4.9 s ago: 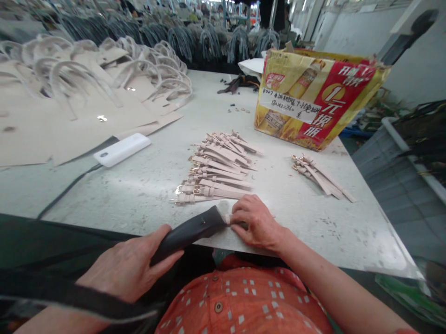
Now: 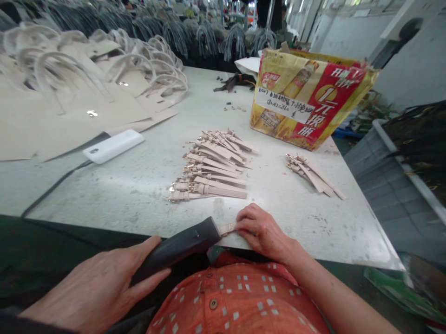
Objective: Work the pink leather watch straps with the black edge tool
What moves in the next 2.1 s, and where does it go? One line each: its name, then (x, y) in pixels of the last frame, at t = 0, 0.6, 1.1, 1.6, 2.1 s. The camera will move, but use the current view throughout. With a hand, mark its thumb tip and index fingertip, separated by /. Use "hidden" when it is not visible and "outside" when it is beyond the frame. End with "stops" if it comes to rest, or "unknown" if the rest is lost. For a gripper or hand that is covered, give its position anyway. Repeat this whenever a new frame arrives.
black electric edge tool: (179, 247) (190, 241) (207, 226) (191, 235) (169, 224)
pink leather buckle strap: (233, 226) (231, 226) (244, 221) (236, 221) (281, 188)
left hand: (159, 261)/(159, 259) (172, 257)/(171, 250) (192, 241)/(187, 239) (177, 251)/(172, 249) (153, 239)/(149, 240)
right hand: (236, 228)/(234, 236) (239, 227)/(235, 227) (240, 227)/(233, 217) (239, 228)/(229, 215) (281, 192)/(279, 187)

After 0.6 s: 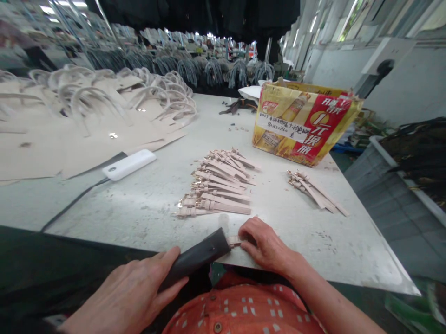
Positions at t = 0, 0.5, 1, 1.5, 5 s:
black electric edge tool: (196, 258) (213, 242) (198, 252) (177, 240) (191, 248)
pink leather buckle strap: (237, 243) (249, 237) (242, 237) (285, 204) (310, 203)
pink leather buckle strap: (222, 207) (222, 207) (222, 207) (222, 207) (235, 238)
left hand: (179, 274)/(177, 268) (199, 257)/(193, 256) (184, 268)/(178, 266) (162, 255)/(157, 256) (176, 267)/(173, 262)
right hand: (244, 244)/(240, 244) (245, 244)/(238, 234) (244, 246)/(234, 232) (284, 208)/(282, 204) (238, 242)/(236, 240)

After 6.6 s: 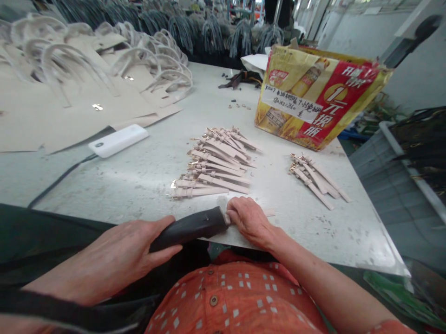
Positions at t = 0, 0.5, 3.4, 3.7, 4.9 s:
black electric edge tool: (190, 228) (180, 223) hidden (205, 225) hidden
pink leather buckle strap: (235, 216) (233, 214) (240, 222) (244, 221) (235, 218)
left hand: (179, 244)/(173, 244) (168, 238)/(161, 237) unknown
right hand: (229, 213)/(228, 217) (239, 215)/(230, 215) (237, 229)/(235, 223) (239, 230)/(235, 220) (224, 227)/(227, 220)

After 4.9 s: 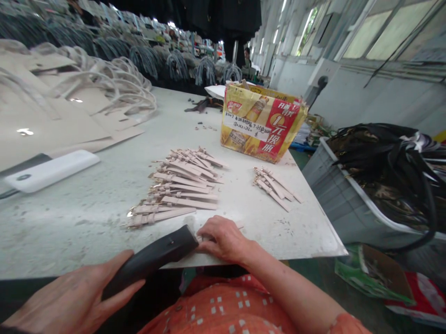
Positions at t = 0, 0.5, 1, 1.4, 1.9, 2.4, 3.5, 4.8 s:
black electric edge tool: hidden (103, 260) (66, 266) (90, 267) (134, 260) (151, 245) (134, 255) (141, 256)
pink leather buckle strap: (206, 238) (261, 186) (262, 206) stops
pink leather buckle strap: (162, 216) (162, 216) (153, 221) (178, 231) (190, 235) (198, 230) (192, 232) (194, 233)
right hand: (193, 251)/(196, 243) (253, 185)/(254, 184) (151, 232)/(152, 216) (188, 232)/(185, 233) (190, 240)/(187, 237) (193, 237)/(187, 238) (188, 236)/(184, 236) (200, 237)/(201, 244)

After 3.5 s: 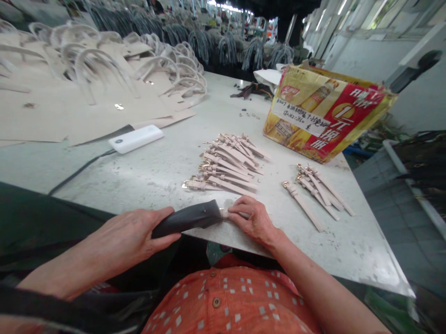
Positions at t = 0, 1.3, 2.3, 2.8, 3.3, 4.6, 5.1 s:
black electric edge tool: (187, 219) (191, 221) (218, 211) (218, 232) (202, 216) (183, 222) (192, 234)
pink leather buckle strap: (233, 213) (239, 216) (251, 208) (240, 209) (243, 211) (240, 219) (241, 227)
left hand: (176, 229)/(171, 230) (180, 236)/(173, 237) (206, 222)/(199, 221) (205, 246)/(198, 247) (194, 229)/(186, 227) (167, 236)/(159, 240) (178, 248)/(174, 246)
right hand: (227, 215)/(224, 215) (240, 220)/(240, 227) (244, 217)/(236, 194) (244, 212)/(233, 200) (236, 215)/(233, 211) (228, 230)/(223, 226) (243, 232)/(235, 228)

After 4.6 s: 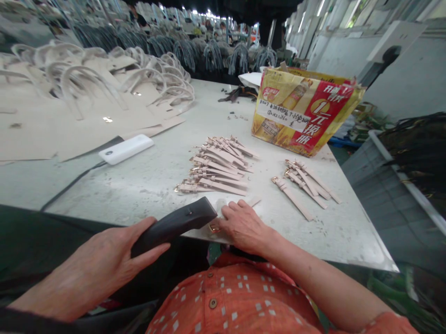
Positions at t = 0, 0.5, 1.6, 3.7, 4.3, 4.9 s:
black electric edge tool: (176, 225) (186, 236) (211, 241) (170, 222) (167, 230) (177, 231)
pink leather buckle strap: (232, 217) (233, 225) (244, 223) (302, 183) (297, 195) (297, 195)
pink leather buckle strap: (222, 186) (222, 186) (222, 186) (222, 186) (215, 185) (226, 217)
left hand: (160, 239)/(152, 244) (171, 249)/(169, 248) (195, 255)/(191, 257) (155, 236)/(152, 239) (153, 243)/(150, 247) (164, 246)/(161, 248)
right hand: (222, 229)/(217, 226) (236, 230)/(228, 226) (242, 228)/(234, 232) (295, 181)/(297, 178) (212, 188)/(212, 187) (231, 220)/(226, 222)

